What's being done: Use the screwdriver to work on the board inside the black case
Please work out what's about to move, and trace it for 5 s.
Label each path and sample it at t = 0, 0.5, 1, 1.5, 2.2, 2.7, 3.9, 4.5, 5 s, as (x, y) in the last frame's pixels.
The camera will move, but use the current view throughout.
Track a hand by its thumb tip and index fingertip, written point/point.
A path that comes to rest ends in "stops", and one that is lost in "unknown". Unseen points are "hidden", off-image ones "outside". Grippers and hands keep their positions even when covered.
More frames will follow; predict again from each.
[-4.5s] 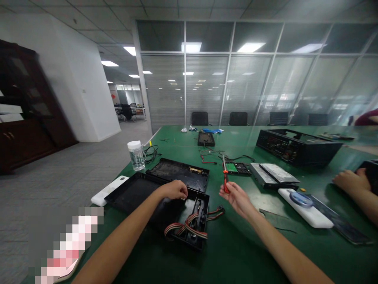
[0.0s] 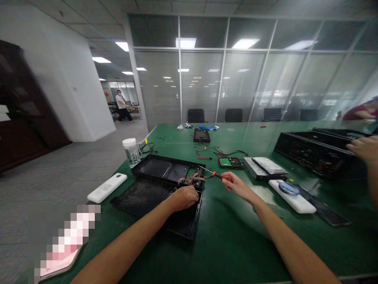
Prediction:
orange-handled screwdriver: (217, 175) (216, 188) (214, 188) (203, 185) (223, 183) (233, 184) hidden (231, 187) (229, 184)
black case with ribbon cables: (169, 171) (169, 171) (169, 171) (169, 171) (169, 171) (169, 171) (177, 179) (161, 206) (161, 202)
left hand: (196, 202)/(197, 205) (196, 201)/(198, 195) (197, 201)/(200, 194) (196, 201)/(200, 195) (197, 200)/(202, 196) (195, 197)/(196, 195) (175, 202)/(173, 199) (158, 233)/(159, 229) (182, 191)/(182, 188)
right hand: (224, 182)/(223, 178) (223, 180)/(221, 186) (215, 182)/(217, 186) (200, 175)/(208, 177) (230, 172)/(227, 177) (217, 183)/(218, 186) unknown

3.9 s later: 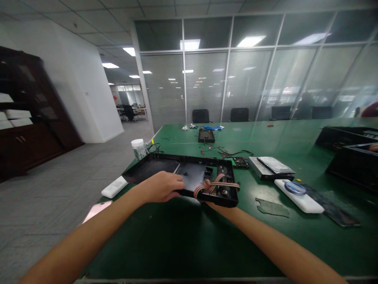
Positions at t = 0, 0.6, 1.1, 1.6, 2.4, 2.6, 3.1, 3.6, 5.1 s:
orange-handled screwdriver: hidden (234, 186) (232, 183) (232, 183) (231, 181) (232, 178) (226, 187) (221, 190) (204, 182)
black case with ribbon cables: (182, 176) (167, 202) stops
left hand: (180, 197)/(178, 194) (164, 226)/(166, 222) (186, 189)/(187, 186) (189, 184)/(193, 179) (200, 196)/(204, 198) stops

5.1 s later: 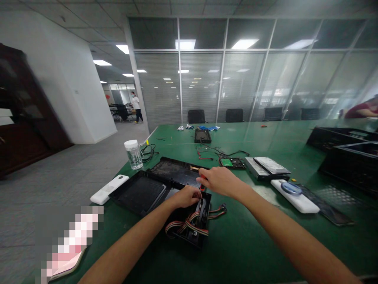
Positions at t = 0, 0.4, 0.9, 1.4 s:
orange-handled screwdriver: (203, 185) (205, 185) (236, 172) (234, 188)
left hand: (198, 201)/(201, 201) (197, 201)/(201, 202) (198, 201)/(201, 201) (176, 197)/(178, 198)
right hand: (199, 179)/(203, 177) (200, 181)/(208, 179) (242, 172)/(237, 178) (222, 189)/(224, 192)

